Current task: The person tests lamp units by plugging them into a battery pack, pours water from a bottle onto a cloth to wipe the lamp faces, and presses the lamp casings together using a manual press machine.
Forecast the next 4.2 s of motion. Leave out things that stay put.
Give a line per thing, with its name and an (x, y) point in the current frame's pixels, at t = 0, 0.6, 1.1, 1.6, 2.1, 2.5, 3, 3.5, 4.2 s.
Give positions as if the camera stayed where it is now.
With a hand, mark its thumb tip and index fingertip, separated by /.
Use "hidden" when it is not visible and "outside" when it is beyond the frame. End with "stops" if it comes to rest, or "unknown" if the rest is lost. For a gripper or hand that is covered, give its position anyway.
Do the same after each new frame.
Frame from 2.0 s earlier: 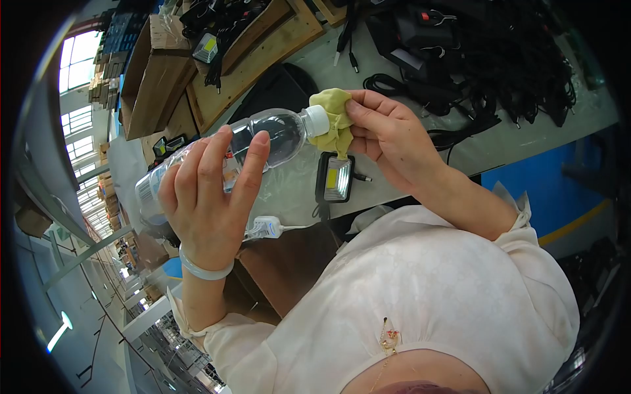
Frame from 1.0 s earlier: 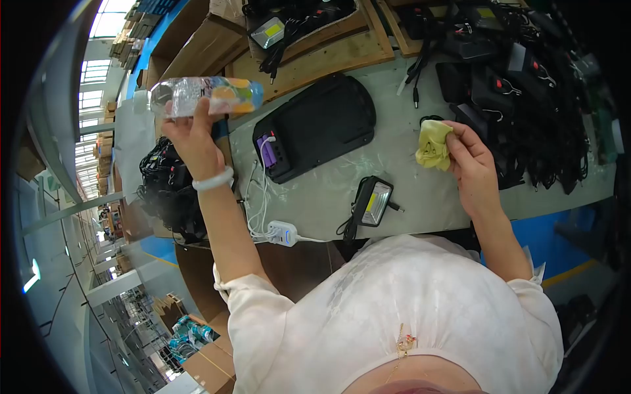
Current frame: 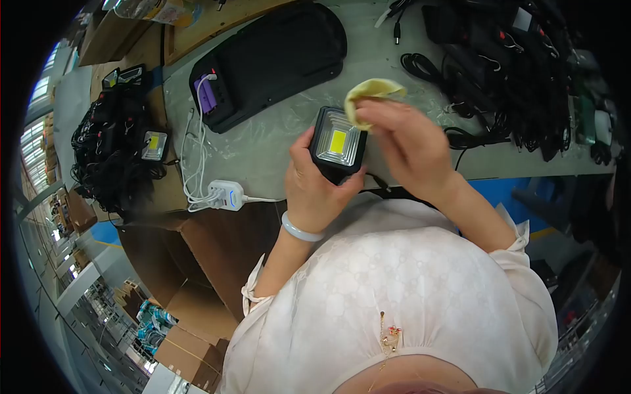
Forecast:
yellow wiping cloth: (371, 97) (336, 124) (348, 96) (369, 81) (347, 100) (349, 97) (355, 98) (353, 90) (362, 115)
left hand: (360, 169)/(310, 128) (364, 165)/(320, 131) (370, 163)/(317, 126) (366, 164)/(318, 123) (371, 158)/(321, 122) (370, 164)/(322, 122) (371, 162)/(323, 121) (370, 166)/(326, 122) (374, 167)/(327, 126)
right hand: (372, 133)/(366, 111) (353, 169)/(339, 158) (366, 139)/(353, 122) (389, 99)/(380, 84) (359, 131)/(346, 114) (358, 138)/(349, 116) (374, 140)/(366, 115) (366, 127)/(356, 110) (386, 146)/(374, 132)

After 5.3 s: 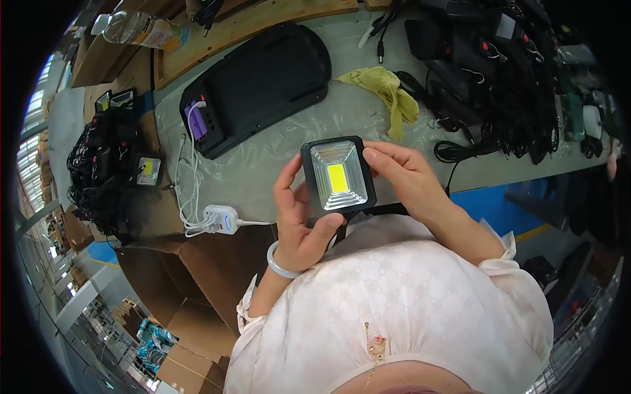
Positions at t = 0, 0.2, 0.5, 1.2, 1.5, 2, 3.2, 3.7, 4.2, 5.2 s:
black LED lamp with cable: (338, 176) (338, 181) (339, 181) (339, 176) (338, 175) (319, 150) (311, 143) (181, 17) outside hidden
black LED lamp with cable: (513, 32) (513, 32) (513, 32) (513, 32) (513, 32) (513, 32) (513, 32) (513, 32) (514, 40) (353, 119)
left hand: (343, 220)/(294, 154) (342, 220)/(296, 153) (342, 219)/(297, 156) (347, 213)/(298, 157) (340, 215)/(300, 151) (326, 188)/(271, 129) (312, 172)/(277, 129) (166, 49)/(161, 22) unknown
right hand: (366, 151)/(345, 148) (363, 155)/(343, 155) (362, 156)/(343, 152) (351, 186)/(343, 138) (369, 211)/(350, 134) (354, 181)/(336, 107) (342, 162)/(332, 125) (358, 158)/(342, 135) (527, 61)/(528, 16) (368, 112)/(354, 101)

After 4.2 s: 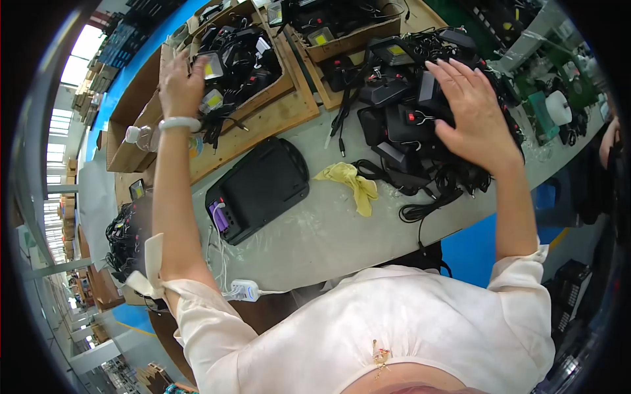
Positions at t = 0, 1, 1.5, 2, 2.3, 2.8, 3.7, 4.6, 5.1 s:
yellow wiping cloth: (353, 182) (353, 182) (353, 182) (353, 182) (353, 182) (332, 177) (323, 211) stops
black LED lamp with cable: (436, 94) (327, 207) (314, 204) (314, 206) (313, 216) (298, 252) (315, 257) (134, 228) hidden
black LED lamp with cable: (386, 89) hidden hidden hidden hidden hidden hidden (382, 88) (354, 122)
left hand: (204, 57)/(186, 49) (244, 258)/(240, 251) (219, 226)/(218, 223) (223, 216)/(220, 217) (217, 221)/(213, 218) (272, 255)/(300, 233) (275, 252)/(321, 244) (138, 231)/(119, 224) (312, 211)/(288, 178)
right hand: (449, 110)/(433, 67) (329, 205)/(324, 195) (316, 197)/(309, 182) (302, 205)/(301, 182) (304, 222)/(299, 194) (341, 188)/(335, 165) (311, 232)/(314, 234) (367, 106)/(372, 70) (358, 161)/(255, 163)

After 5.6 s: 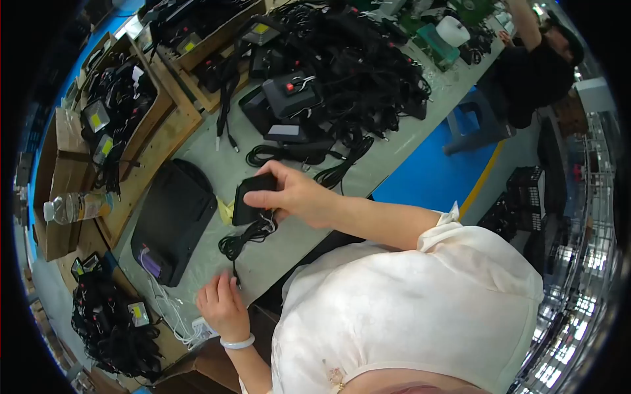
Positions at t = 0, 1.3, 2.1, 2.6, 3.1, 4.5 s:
yellow wiping cloth: (226, 210) (226, 210) (226, 210) (226, 210) (237, 206) (229, 171)
black LED lamp with cable: (254, 199) (216, 228) (242, 230) (246, 223) (220, 257) (72, 326)
left hand: (230, 281)/(225, 274) (152, 262)/(150, 264) (153, 269)/(151, 268) (224, 290)/(177, 270) (198, 273)/(223, 244) (66, 284)/(47, 287)
right hand: (246, 199)/(251, 184) (209, 219)/(202, 206) (240, 238)/(229, 211) (245, 234)/(238, 200) (240, 220)/(232, 213) (398, 208)/(399, 217)

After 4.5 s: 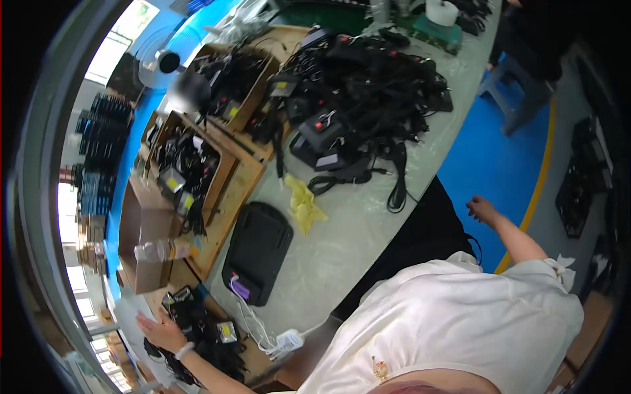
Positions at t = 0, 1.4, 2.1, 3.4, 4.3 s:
black LED lamp with cable: hidden (471, 17) (486, 30) (445, 28) (445, 28)
left hand: (157, 308)/(136, 310) (487, 31)/(465, 10) (495, 43)/(483, 22) (450, 38)/(427, 26) (454, 41)/(417, 13)
right hand: (464, 205)/(467, 213) (500, 127)/(500, 132) (508, 37)/(507, 34) (457, 25)/(446, 19) outside

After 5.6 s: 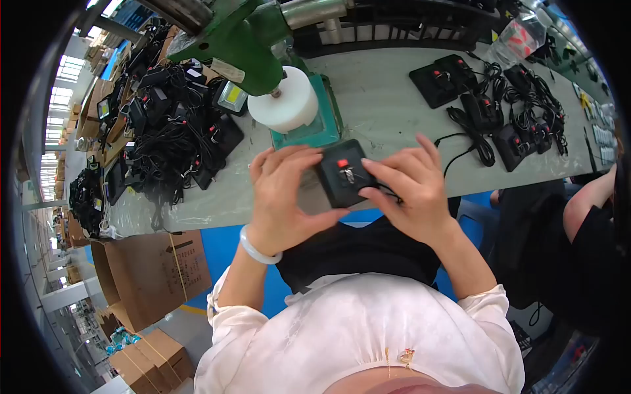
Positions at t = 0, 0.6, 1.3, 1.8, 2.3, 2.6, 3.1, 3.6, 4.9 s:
black LED lamp with cable: (345, 173) (301, 126) (299, 130) (250, 166) (104, 116) hidden hidden hidden hidden
black LED lamp with cable: (434, 85) (434, 85) (434, 84) (434, 83) (380, 117) (384, 127) (313, 156) (302, 128) (307, 119)
plastic-wrapped press lever: hidden hidden (420, 125) hidden hidden hidden hidden hidden outside
left hand: (335, 208)/(319, 154) (289, 137)/(277, 98) (286, 150)/(248, 88) (250, 196)/(206, 127) (112, 124)/(96, 116) (370, 163)/(379, 122) (310, 190)/(290, 142) (291, 143)/(277, 108) (299, 158)/(264, 87)
right hand: (370, 188)/(370, 164) (318, 129)/(316, 112) (397, 93)/(333, 47) (445, 78)/(439, 57) (377, 135)/(379, 87) (402, 153)/(402, 113) (344, 174)/(341, 152) (323, 131)/(319, 115) unknown

